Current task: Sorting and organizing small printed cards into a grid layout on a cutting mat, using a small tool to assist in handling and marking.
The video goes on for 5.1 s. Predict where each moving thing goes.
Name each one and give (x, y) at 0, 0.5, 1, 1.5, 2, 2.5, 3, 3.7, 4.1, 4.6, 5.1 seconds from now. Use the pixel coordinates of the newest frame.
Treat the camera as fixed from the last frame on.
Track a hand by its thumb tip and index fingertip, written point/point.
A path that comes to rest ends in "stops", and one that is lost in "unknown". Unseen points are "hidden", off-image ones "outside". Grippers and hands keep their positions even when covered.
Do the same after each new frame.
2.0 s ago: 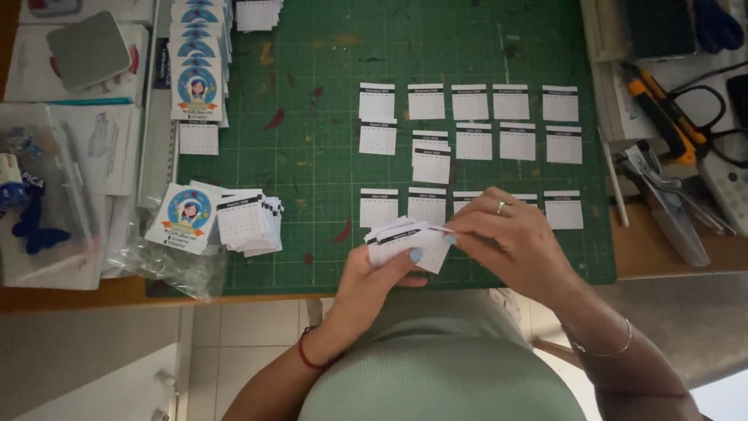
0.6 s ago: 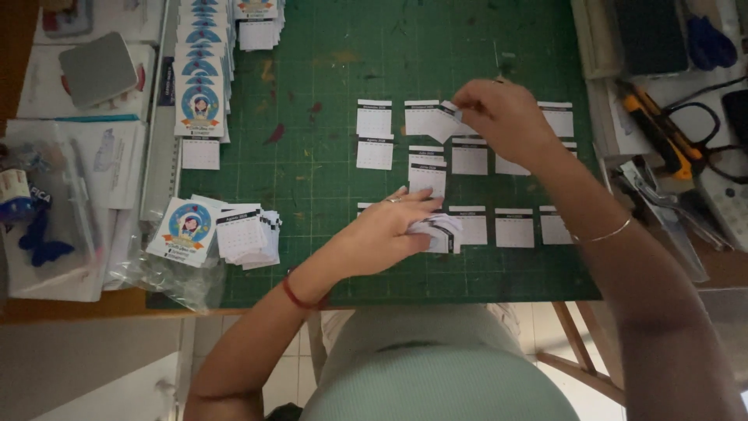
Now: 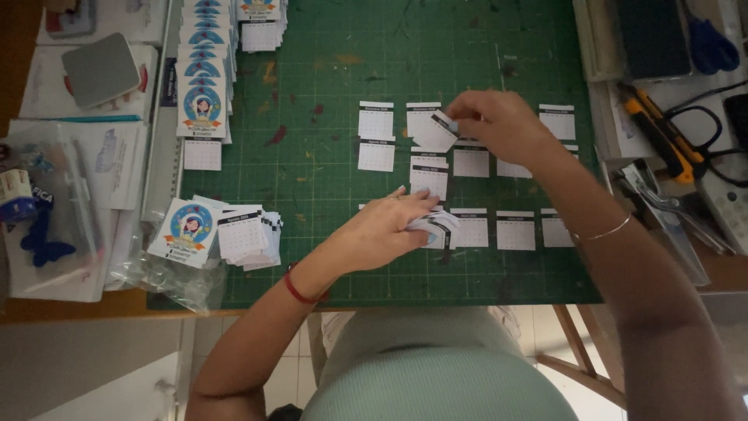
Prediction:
stack of small calendar cards: (435, 228) (435, 226) (435, 224) (412, 184) (446, 213) (480, 247) (482, 221) (483, 217) (483, 218) (482, 223) (466, 164)
small white calendar card: (437, 132) (428, 144) stops
small white calendar card: hidden hidden hidden (447, 191) (499, 145) (511, 129) (486, 118) (477, 131) (471, 136) stops
left hand: (431, 234)/(444, 224) (430, 234)/(439, 230) (429, 229)/(439, 222) (434, 194)/(441, 183) (453, 224)/(472, 214) (476, 252)/(494, 238) (478, 226)/(481, 221) (476, 221)/(479, 218) (476, 224)/(477, 219) (480, 226)/(480, 226) (486, 178)/(496, 167)
right hand: (459, 126)/(450, 122) (438, 129)/(427, 129) (442, 122)/(430, 115) (465, 186)/(456, 183) (529, 146)/(523, 142) (536, 125)/(527, 123) (505, 114)/(500, 101) (499, 126)/(487, 123) (483, 129)/(472, 125) (484, 125)/(471, 113) (518, 143)/(506, 148)

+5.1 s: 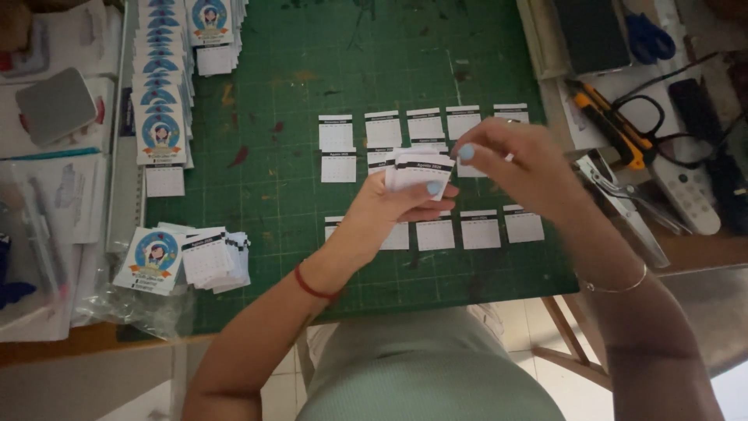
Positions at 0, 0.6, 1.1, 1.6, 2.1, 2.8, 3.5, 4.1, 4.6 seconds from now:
stack of small calendar cards: (418, 173) (417, 166) (486, 218) (485, 213) (485, 215) (487, 211) (487, 204) (440, 142) (467, 150)
small white calendar card: hidden (457, 156) (500, 119) (494, 128) (473, 135) (467, 139) stops
small white calendar card: hidden hidden hidden hidden hidden hidden hidden (469, 157) (516, 119)
left hand: (438, 186)/(448, 174) (438, 178)/(449, 166) (477, 227)/(486, 210) (477, 215)/(483, 203) (474, 216)/(484, 196) (478, 213)/(483, 198) (477, 205)/(482, 201) (466, 159)/(468, 144) (480, 163)/(495, 152)
right hand: (466, 149)/(457, 155) (478, 145)/(472, 141) (517, 106)/(508, 108) (506, 119)/(503, 107) (483, 123)/(471, 119) (476, 126)/(460, 126) (479, 117)/(461, 111) (488, 136)/(483, 137) (546, 100)/(537, 95)

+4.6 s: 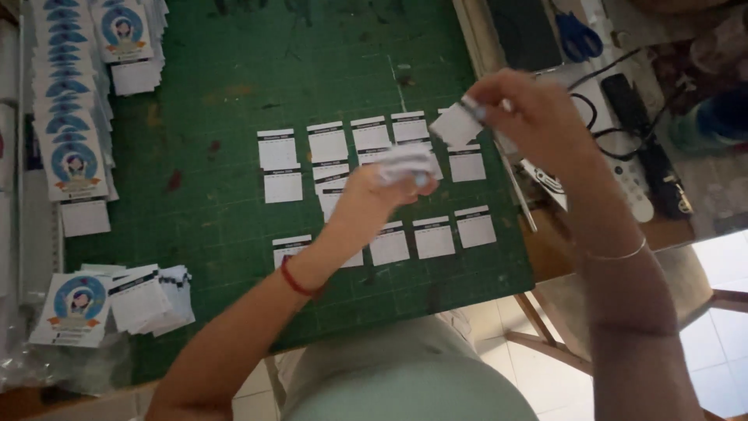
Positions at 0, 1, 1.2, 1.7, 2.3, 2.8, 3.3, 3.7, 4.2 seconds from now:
stack of small calendar cards: (406, 165) (479, 221) (478, 221) (480, 222) (464, 217) (396, 247) (390, 254) (354, 263) (359, 274)
small white calendar card: (457, 124) (472, 133) (465, 137) (459, 141) stops
small white calendar card: hidden hidden hidden hidden hidden hidden hidden (381, 262) (427, 240)
left hand: (418, 178)/(435, 163) (460, 224)/(465, 220) (460, 223)/(466, 219) (467, 223)/(473, 212) (459, 224)/(471, 214) (424, 256)/(432, 245) (410, 267)/(423, 249) (377, 277)/(386, 249) (371, 284)/(385, 266)
right hand: (481, 105)/(473, 100) (492, 114)/(477, 112) (476, 118)/(463, 119) (461, 134)/(457, 124) (476, 147)/(471, 136) (445, 237)/(432, 237) (417, 244)/(419, 244) (384, 265)/(388, 264) (445, 224)/(434, 218)

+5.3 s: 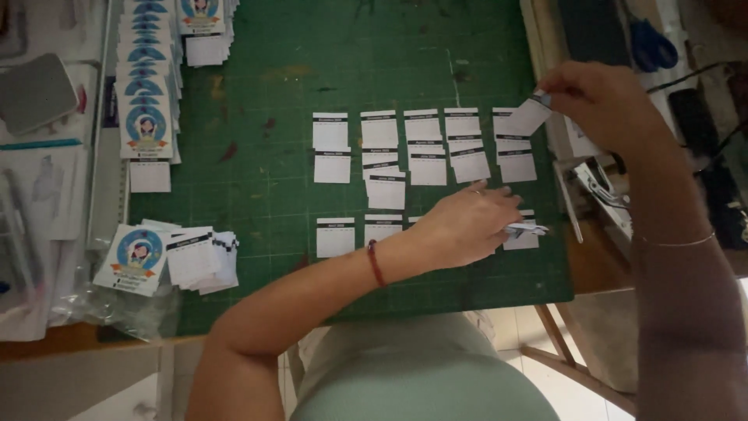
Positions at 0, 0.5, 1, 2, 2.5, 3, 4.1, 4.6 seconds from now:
stack of small calendar cards: (525, 230) (534, 219) (532, 218) (529, 218) (530, 218) (530, 218) (527, 210) (520, 186)
small white calendar card: (527, 116) (537, 108) (528, 112) (520, 121) (511, 127) stops
thin white pen-like tool: (569, 202) (569, 202) (569, 202) (569, 202) (569, 202) (569, 202) (569, 202) (558, 171)
left hand: (505, 229)/(513, 232) (514, 219)/(520, 214) (513, 219)/(514, 217) (514, 220)/(514, 216) (513, 220)/(513, 215) (516, 218)/(526, 208) (514, 214)/(524, 202) (506, 189)/(505, 189)
right hand: (553, 101)/(545, 92) (564, 88)/(551, 83) (557, 93)/(543, 91) (535, 105)/(522, 101) (520, 119)/(507, 113) (534, 121)/(513, 96) (555, 173)/(575, 180) (571, 185)/(589, 189)

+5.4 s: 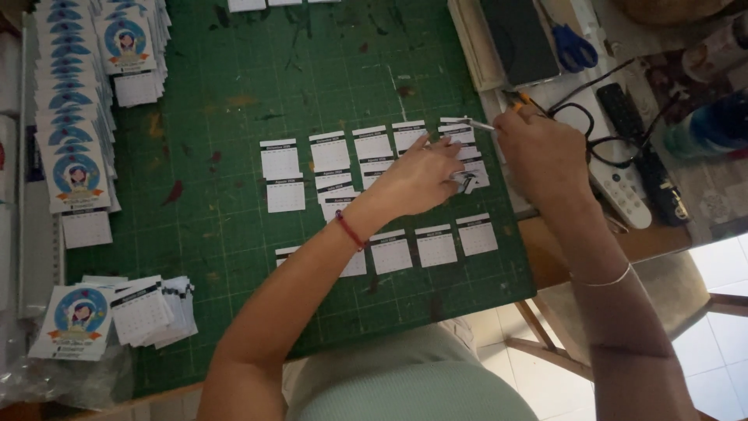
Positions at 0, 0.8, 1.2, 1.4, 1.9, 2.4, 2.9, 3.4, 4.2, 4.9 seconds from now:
stack of small calendar cards: (465, 180) (468, 182) (468, 181) (467, 179) (453, 168) (421, 127) (417, 128) (423, 138) (444, 135) (433, 121)
thin white pen-like tool: (484, 126) (484, 127) (486, 132) (482, 130) (499, 122) (476, 142) (463, 131) (479, 132) (506, 157) (501, 171)
left hand: (460, 183)/(466, 172) (463, 184)/(474, 169) (464, 184)/(473, 170) (463, 184)/(475, 170) (443, 178)/(451, 167) (429, 139)/(435, 125) (416, 133)/(420, 128) (427, 150)/(438, 132) (442, 143)/(416, 147) (429, 136)/(431, 123)
right hand: (508, 141)/(509, 131) (495, 136)/(501, 130) (502, 142)/(504, 134) (498, 140)/(500, 135) (518, 134)/(518, 123) (496, 142)/(492, 140) (484, 134)/(477, 133) (505, 129)/(492, 128) (535, 178)/(520, 154) (528, 204)/(515, 174)

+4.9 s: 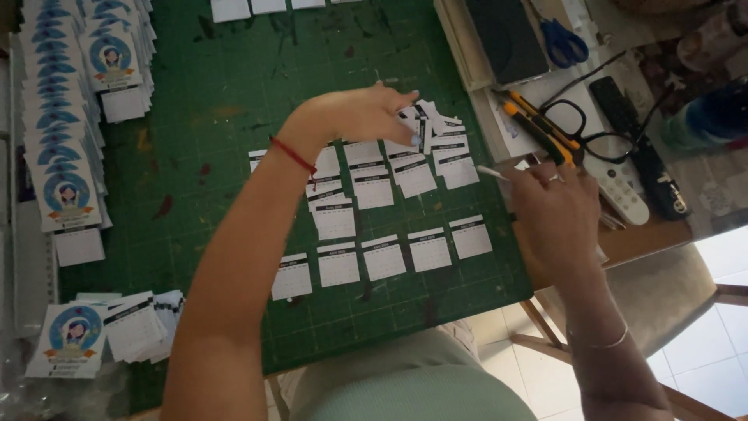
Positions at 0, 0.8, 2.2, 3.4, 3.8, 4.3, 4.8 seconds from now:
stack of small calendar cards: (418, 125) (420, 142) (423, 121) (250, 198) (223, 197) (208, 198) (190, 196)
thin white pen-like tool: (491, 172) (488, 129) (479, 119) (413, 144) (374, 151) (370, 139) (329, 156)
small white calendar card: (362, 152) (362, 152) (362, 152) (362, 152) (358, 151) (355, 141) (350, 140)
left hand: (414, 140)/(417, 127) (419, 152)/(421, 144) (431, 136)/(425, 123) (260, 195)/(277, 182) (231, 193)/(250, 174) (214, 203)/(228, 168) (199, 203)/(210, 163)
right hand: (520, 204)/(506, 175) (510, 153)/(505, 130) (500, 137)/(494, 120) (451, 171)/(424, 147) (419, 167)/(388, 155) (413, 158)/(387, 142) (379, 169)/(341, 156)

